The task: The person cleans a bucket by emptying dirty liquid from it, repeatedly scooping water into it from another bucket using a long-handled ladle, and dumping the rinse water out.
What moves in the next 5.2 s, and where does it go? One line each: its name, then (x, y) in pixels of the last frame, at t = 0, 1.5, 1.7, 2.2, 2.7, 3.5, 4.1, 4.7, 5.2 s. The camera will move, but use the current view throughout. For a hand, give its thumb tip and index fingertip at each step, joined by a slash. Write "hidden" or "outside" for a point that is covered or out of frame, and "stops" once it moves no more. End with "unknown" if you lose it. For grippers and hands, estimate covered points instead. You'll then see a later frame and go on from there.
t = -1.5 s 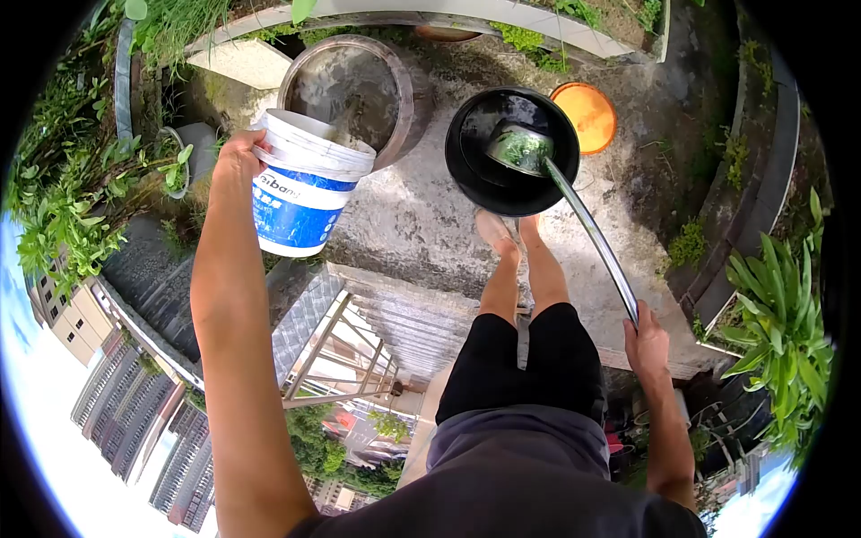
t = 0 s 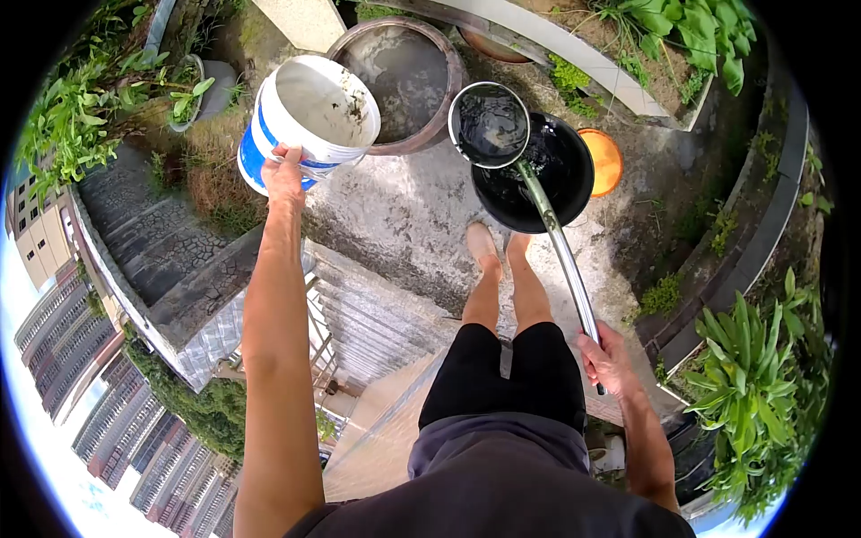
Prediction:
white bucket with blue label: (309, 124) (295, 144) (297, 145) (299, 140) (302, 108) (285, 77) (291, 121) (342, 244) (377, 222)
long-handled metal ladle: (542, 206) (442, 142) (427, 142) (490, 178) (568, 225) (562, 214) (560, 220) (543, 224) (530, 221)
left hand: (300, 144)/(296, 146) (312, 155)/(309, 160) (308, 156)/(303, 160) (291, 156)/(282, 162) (296, 116)/(290, 115) (306, 79)/(290, 83) (255, 146)/(249, 144) (331, 276)/(327, 265) (388, 256)/(390, 249)
right hand: (581, 334)/(580, 335) (485, 239)/(499, 249) (484, 246)/(502, 245) (536, 297)/(529, 295) (582, 320)/(584, 324) (564, 289)/(575, 290) (566, 286)/(570, 291) (557, 285)/(559, 294) (548, 280)/(549, 282)

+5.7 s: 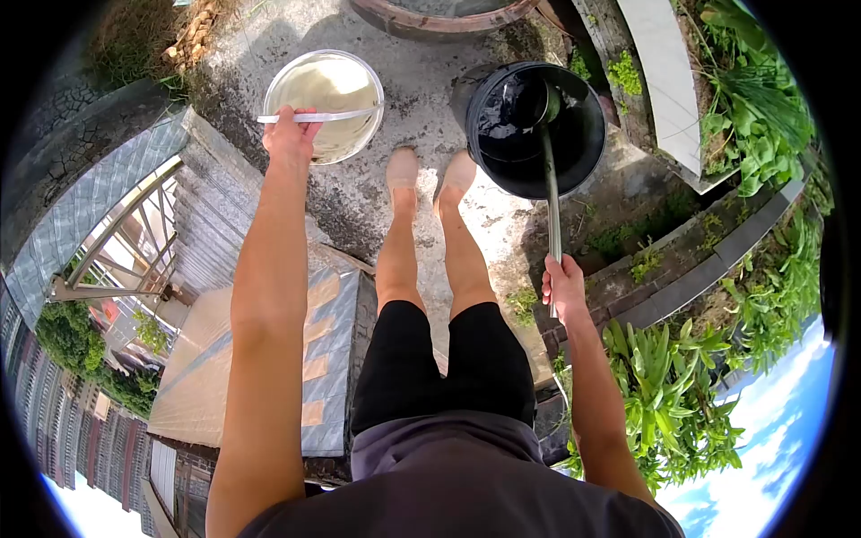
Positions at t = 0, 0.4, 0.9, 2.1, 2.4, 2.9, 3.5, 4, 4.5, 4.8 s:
white bucket with blue label: (324, 106) (339, 102) (354, 107) (347, 110) (350, 111) (345, 120) outside outside stops
long-handled metal ladle: (550, 182) (537, 175) (555, 225) (554, 225) (556, 215) (550, 214) (614, 199) (625, 88) (637, 68) (615, 15)
left hand: (288, 109)/(295, 109) (323, 102)/(315, 106) (346, 137)/(346, 131) (346, 172)/(335, 168) (342, 171)/(328, 172) (321, 167)/(311, 155) (200, 64)/(188, 74) outside outside outside
right hand: (548, 257)/(547, 266) (541, 246)/(543, 255) (540, 332)/(545, 331) (545, 346)/(547, 344) (549, 337)/(552, 334) (549, 337)/(552, 335) (580, 344)/(584, 343) (605, 227)/(609, 230) (623, 208)/(624, 219) (616, 164)/(623, 174)

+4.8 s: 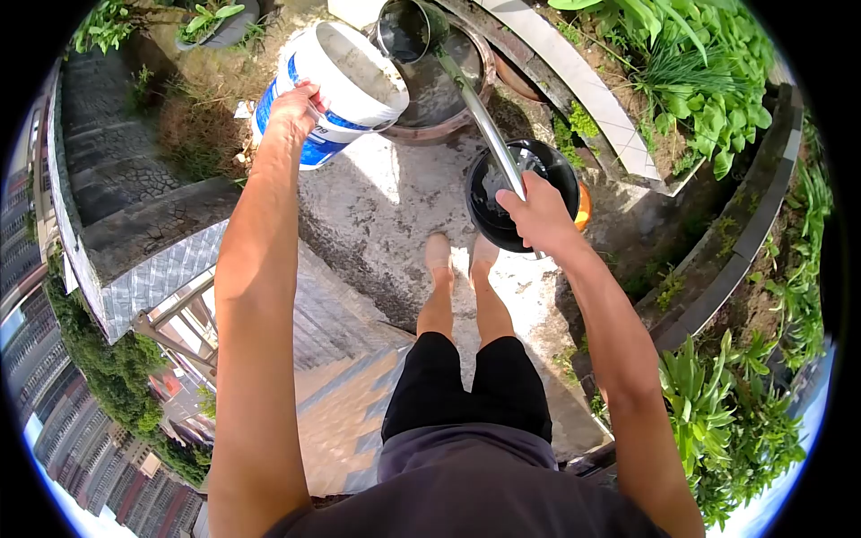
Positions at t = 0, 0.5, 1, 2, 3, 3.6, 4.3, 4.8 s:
white bucket with blue label: (331, 91) (330, 95) (331, 95) (332, 109) (319, 112) (314, 114) (318, 109) (335, 93)
long-handled metal ladle: (474, 105) (480, 105) (479, 107) (520, 235) (429, 138) (418, 128) (562, 227) (549, 250)
left hand: (318, 81)/(310, 80) (311, 85)/(305, 82) (307, 86)/(302, 85) (296, 114)/(288, 119) (276, 127)/(268, 131) (273, 131)/(271, 134) (276, 113)/(271, 116) (316, 71)/(314, 69)
right hand: (505, 195)/(521, 200) (532, 215)/(548, 209) (536, 233)/(548, 210) (527, 299)/(531, 306) (484, 263)/(492, 258) (493, 257)/(507, 225) (566, 352)/(567, 347) (554, 333)/(563, 326)

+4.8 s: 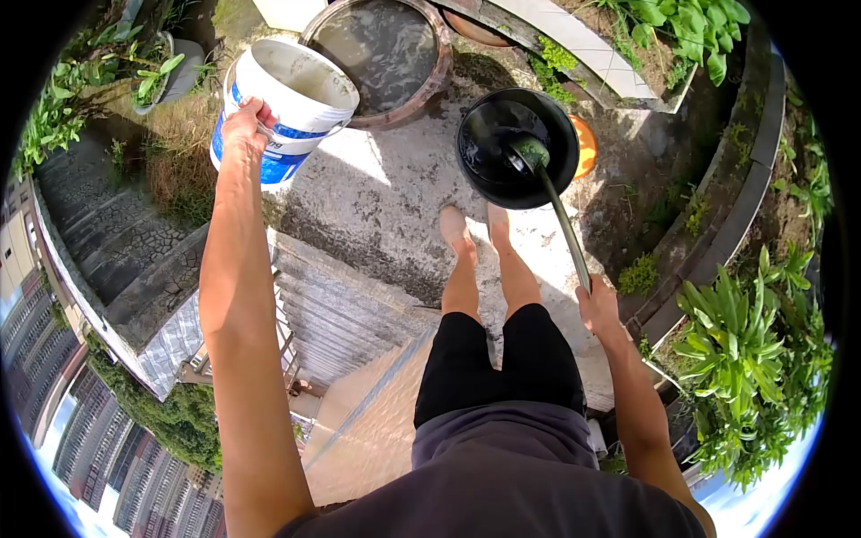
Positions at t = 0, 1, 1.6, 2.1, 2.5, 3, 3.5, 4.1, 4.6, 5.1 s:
white bucket with blue label: (284, 110) (296, 94) (281, 141) (373, 198) (387, 194) (390, 208) stops
long-handled metal ladle: (556, 202) (559, 203) (553, 180) (520, 182) (546, 196) (550, 241) (441, 273) (420, 287) (424, 275) (496, 238)
left hand: (258, 96)/(255, 95) (317, 66)/(309, 62) (252, 188)/(247, 183) (364, 233)/(363, 227) (401, 236)/(401, 233) (429, 317)/(425, 316) (466, 396)/(467, 393) (475, 406)/(477, 402) (470, 405)/(472, 402) (465, 398)/(467, 395)
right hand: (581, 290)/(589, 280) (584, 293)/(592, 283) (575, 257)/(584, 254) (547, 241)/(556, 246) (579, 287)/(586, 288) (589, 344)/(597, 345) (495, 318)/(503, 317) (456, 334)/(469, 322) (482, 317)/(491, 303) (570, 332)/(570, 324)

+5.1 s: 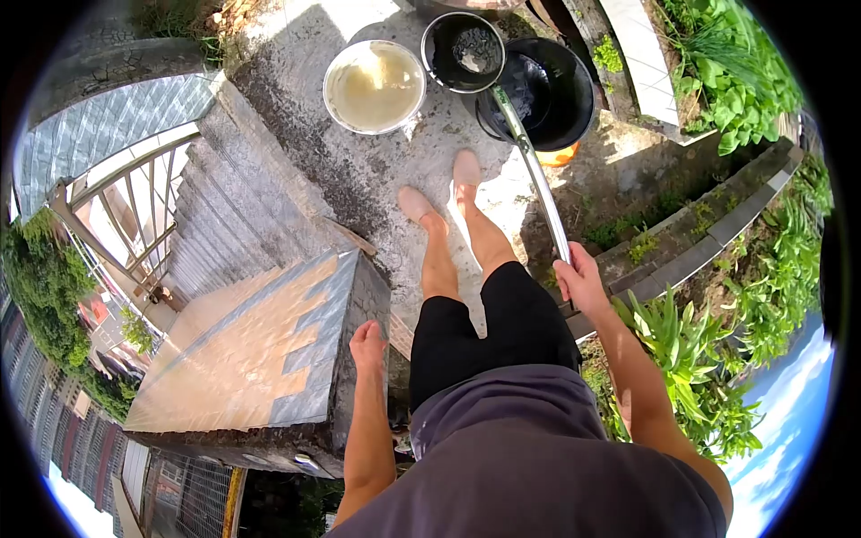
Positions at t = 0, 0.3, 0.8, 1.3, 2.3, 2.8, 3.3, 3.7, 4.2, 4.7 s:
long-handled metal ladle: (517, 132) (574, 139) (542, 131) (574, 173) (391, 129) (383, 127) (386, 125) (390, 127) (380, 131) (384, 146)
left hand: (375, 323)/(375, 321) (379, 313)/(379, 311) (377, 309)/(376, 308) (379, 306)/(379, 306) (376, 337)/(377, 334) (376, 331)/(379, 329) (373, 328)/(375, 326) stops
right hand: (556, 262)/(555, 256) (580, 232)/(586, 231) (556, 191)/(560, 197) (578, 290)/(584, 291) (414, 182)/(426, 190) (402, 165)/(415, 177) (397, 153)/(406, 168) (405, 162)/(405, 170) (393, 176)/(395, 185) (393, 191)/(388, 199)

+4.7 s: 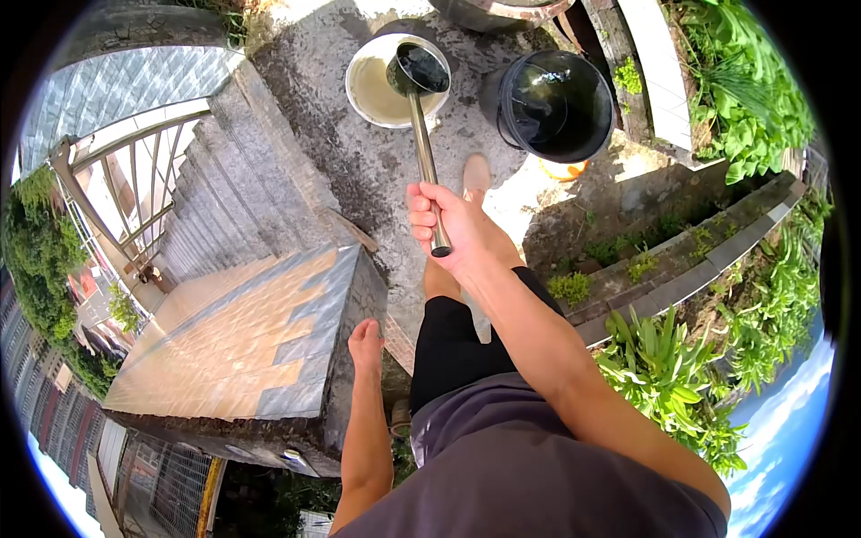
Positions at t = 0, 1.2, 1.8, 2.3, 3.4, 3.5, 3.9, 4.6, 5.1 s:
long-handled metal ladle: (420, 134) (425, 143) (539, 136) (571, 140) (490, 113) (478, 110) (447, 113) (457, 107) (453, 107)
left hand: (373, 322)/(374, 319) (375, 317)/(376, 315) (378, 312)/(377, 311) (383, 299)/(382, 298) (391, 300)/(389, 298) (391, 303)/(389, 302) (398, 311)/(398, 310) stops
right hand: (424, 181)/(418, 188) (455, 219)/(467, 206) (569, 272)/(579, 251) (572, 210)/(579, 209) (550, 207)/(552, 206) (536, 192)/(538, 191) (528, 172)/(533, 164) (550, 163)/(556, 153) (546, 159)/(550, 152)

